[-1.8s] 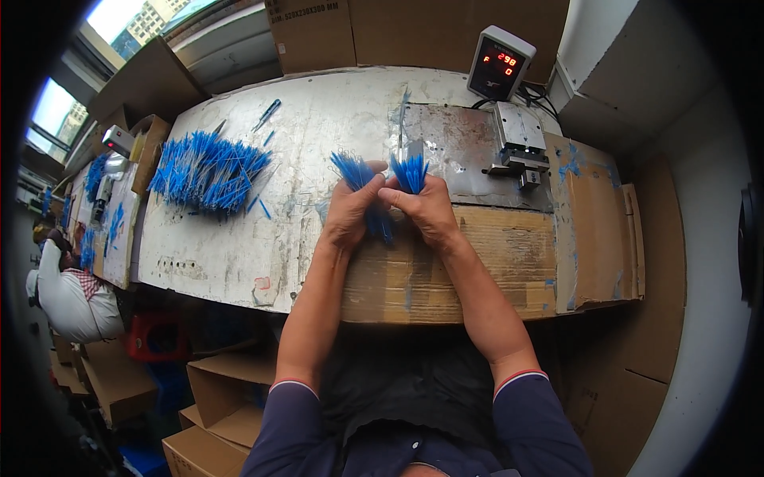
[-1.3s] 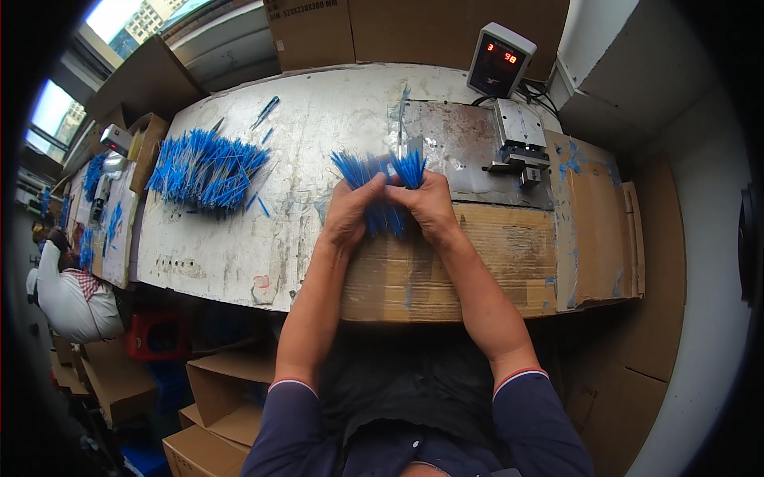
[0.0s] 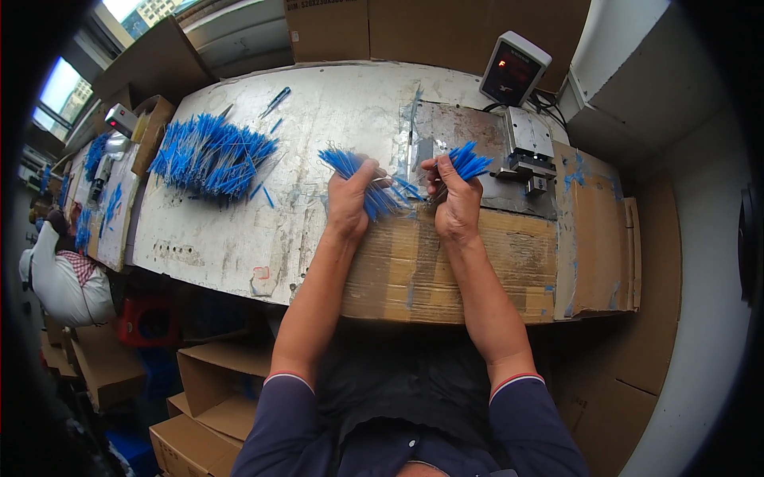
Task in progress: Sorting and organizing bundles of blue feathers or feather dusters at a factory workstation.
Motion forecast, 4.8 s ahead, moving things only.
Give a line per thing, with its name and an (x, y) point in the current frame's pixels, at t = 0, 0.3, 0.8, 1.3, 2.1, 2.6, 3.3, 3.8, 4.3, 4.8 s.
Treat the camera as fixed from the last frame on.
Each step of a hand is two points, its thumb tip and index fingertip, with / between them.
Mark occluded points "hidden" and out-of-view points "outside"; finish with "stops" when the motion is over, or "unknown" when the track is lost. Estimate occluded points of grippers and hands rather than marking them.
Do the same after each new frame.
bundle of blue feathers: (359, 182) (350, 182) (356, 184) (352, 185) (360, 181) (368, 184) (383, 196) (370, 191) (366, 189) (386, 201)
bundle of blue feathers: (458, 169) (480, 171) (428, 175) (445, 170) (426, 172) (416, 175) (431, 172) (442, 181) (440, 168) (439, 172)
left hand: (374, 162)/(372, 159) (356, 158)/(356, 155) (362, 159)/(365, 159) (355, 158)/(358, 152) (381, 166)/(379, 163) (392, 174)/(393, 169) (406, 188)/(409, 168) (395, 182)/(397, 178) (382, 169)/(395, 170) (405, 197)/(412, 197)
right hand: (443, 156)/(437, 164) (465, 154)/(460, 156) (398, 186)/(400, 166) (416, 172)/(417, 164) (401, 173)/(394, 171) (393, 180)/(391, 165) (406, 173)/(403, 171) (426, 169)/(436, 157) (420, 180)/(423, 165) (411, 174)/(411, 180)

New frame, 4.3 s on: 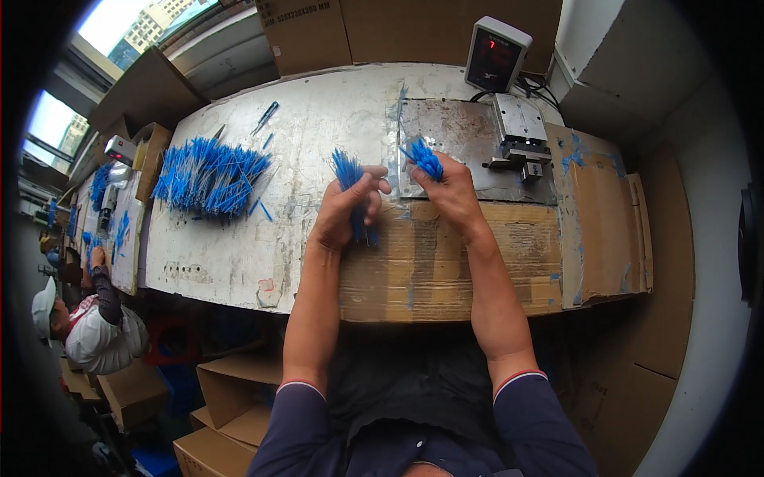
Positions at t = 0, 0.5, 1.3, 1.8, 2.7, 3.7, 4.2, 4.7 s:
bundle of blue feathers: (355, 194) (375, 204) (374, 197) (377, 197) (373, 198) (350, 187) (345, 187) (357, 189)
bundle of blue feathers: (427, 165) (424, 169) (428, 167) (427, 166) (434, 165) (464, 161) (424, 177) (422, 172)
left hand: (367, 173)/(382, 172) (392, 198)/(402, 197) (394, 192)/(390, 183) (399, 198)/(393, 188) (389, 186)/(396, 183) (364, 168)/(369, 161) (363, 169)/(363, 171) (366, 172)/(374, 157)
right hand: (409, 179)/(410, 163) (396, 174)/(397, 180) (403, 170)/(404, 172) (402, 171)/(404, 174) (405, 170)/(408, 169) (442, 147)/(442, 153) (416, 166)/(420, 160) (396, 177)/(395, 172)

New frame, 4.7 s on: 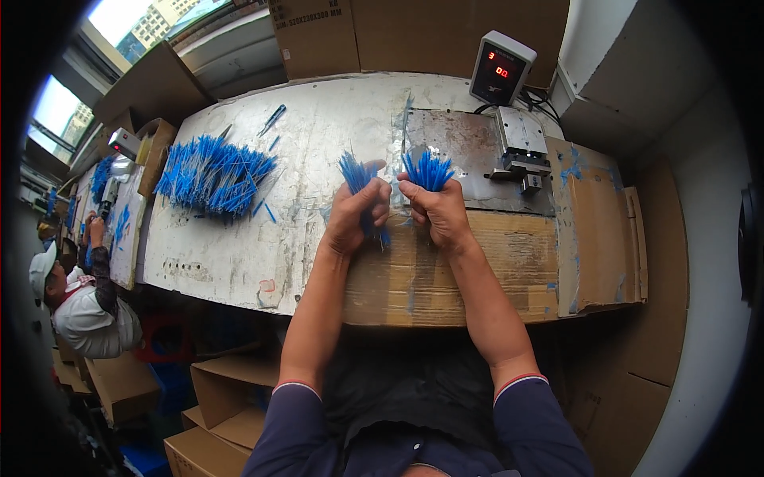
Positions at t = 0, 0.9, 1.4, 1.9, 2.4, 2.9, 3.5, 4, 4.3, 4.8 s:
bundle of blue feathers: (364, 194) (381, 205) (375, 201) (379, 197) (367, 192) (357, 192) (356, 192) (347, 189) (353, 187) (335, 195)
bundle of blue feathers: (429, 180) (418, 184) (442, 174) (445, 173) (457, 175) (440, 173) (408, 188) (415, 186) (412, 189) (422, 178)
left hand: (374, 178)/(381, 164) (404, 212)/(405, 188) (394, 194)/(397, 183) (400, 192)/(399, 183) (374, 172)/(381, 170) (364, 172)/(372, 166) (364, 175)/(380, 164) (361, 171)/(362, 164) (376, 179)/(379, 176) (346, 173)/(341, 172)
right hand: (403, 184)/(402, 179) (392, 192)/(395, 185) (415, 172)/(419, 172) (421, 167)/(417, 168) (438, 163)/(439, 162) (420, 175)/(418, 177) (391, 206)/(389, 195) (399, 200)/(398, 186) (393, 206)/(392, 190) (401, 187)/(407, 185)

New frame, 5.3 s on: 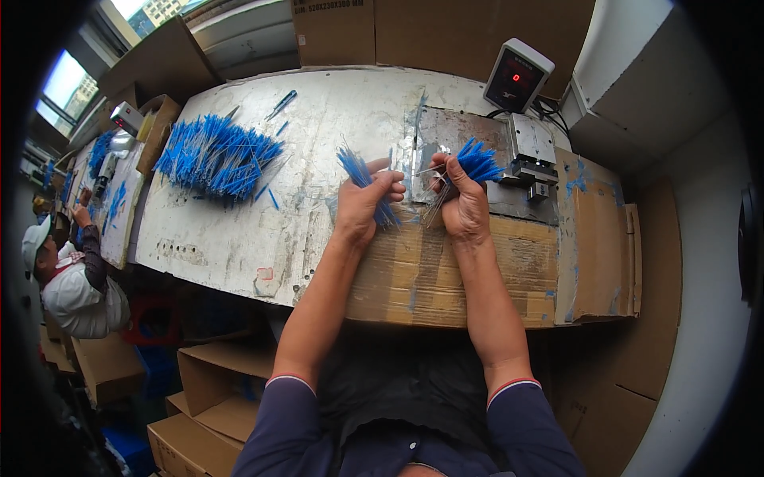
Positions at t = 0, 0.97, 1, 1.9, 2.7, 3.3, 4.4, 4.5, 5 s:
bundle of blue feathers: (368, 186) (363, 186) (361, 186) (319, 182) (374, 188) (365, 184) (192, 329) (183, 336) (225, 304)
bundle of blue feathers: (467, 171) (409, 190) (412, 189) (428, 182) (419, 182) (425, 179) (472, 186) (468, 189) (463, 179)
left hand: (391, 175)/(385, 162) (374, 171)/(376, 153) (374, 171)/(376, 154) (321, 160)/(319, 149) (396, 173)/(399, 159) (390, 175)/(393, 176) (190, 311)/(192, 312) (180, 317)/(181, 319) (212, 291)/(222, 274)
right hand: (451, 157)/(445, 156) (392, 203)/(390, 195) (393, 203)/(392, 196) (412, 200)/(416, 200) (398, 189)/(396, 181) (405, 192)/(408, 189) (453, 167)/(447, 176) (443, 169)/(439, 175) (445, 173)/(437, 171)

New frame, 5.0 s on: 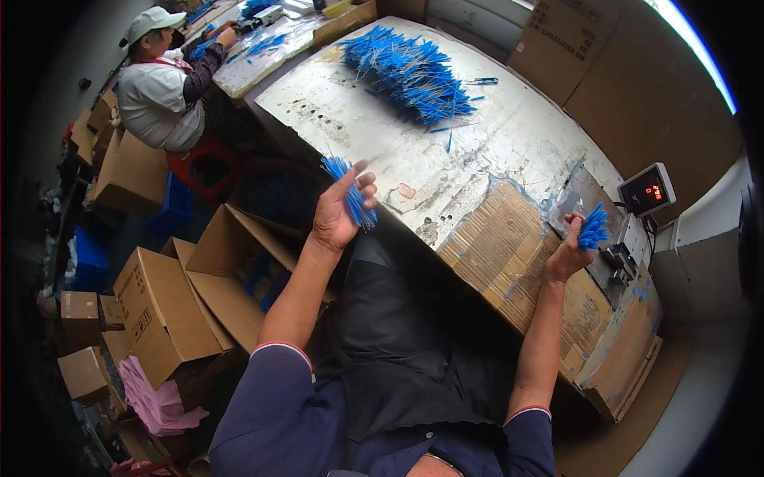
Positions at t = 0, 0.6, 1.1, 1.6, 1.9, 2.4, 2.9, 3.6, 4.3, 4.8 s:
bundle of blue feathers: (349, 191) (547, 199) (547, 204) (551, 205) (550, 208) (552, 211) (548, 207) (537, 193) stops
bundle of blue feathers: (589, 233) (580, 217) (566, 209) (586, 220) (577, 216) (572, 214) (588, 221) (580, 217) (597, 227) (587, 219)
left hand: (349, 171)/(365, 165) (549, 165)/(564, 184) (557, 191)/(566, 197) (562, 192)/(572, 194) (560, 201)/(568, 198) (563, 208)/(570, 203) (560, 201)/(564, 199) (545, 178)/(548, 178) stops
right hand: (579, 220)/(575, 215) (568, 211)/(568, 206) (555, 208)/(555, 204) (570, 216)/(573, 207) (563, 213)/(564, 206) (559, 213)/(560, 207) (575, 213)/(575, 208) (564, 217)/(566, 209) (582, 215)/(585, 212) (568, 214)/(571, 206)

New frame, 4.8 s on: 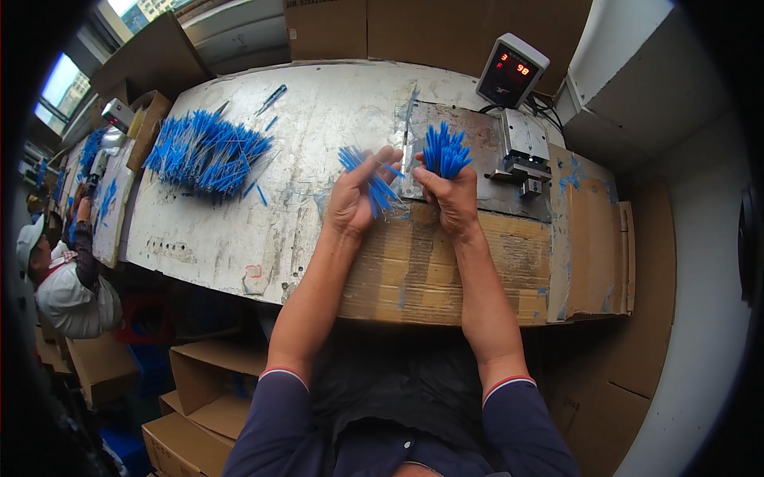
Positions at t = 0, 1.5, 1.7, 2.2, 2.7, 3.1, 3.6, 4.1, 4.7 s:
bundle of blue feathers: (368, 179) (384, 182) (383, 183) (373, 177) (376, 178) (393, 185) (395, 186) (392, 185) (374, 181)
bundle of blue feathers: (444, 161) (434, 163) (457, 161) (415, 167) (444, 164) (443, 159) (454, 161) (454, 160) (481, 162)
left hand: (371, 153)/(377, 150) (400, 166)/(400, 160) (395, 163)/(397, 157) (383, 159)/(381, 151) (384, 156)/(384, 146) (413, 176)/(416, 169) (413, 174)/(417, 173) (405, 167)/(411, 174) (379, 155)/(386, 166)
right hand: (417, 172)/(418, 160) (406, 169)/(407, 165) (432, 157)/(432, 158) (387, 184)/(393, 172) (420, 167)/(422, 162) (416, 165)/(419, 163) (426, 163)/(426, 165) (426, 161)/(428, 164) (452, 151)/(457, 152)

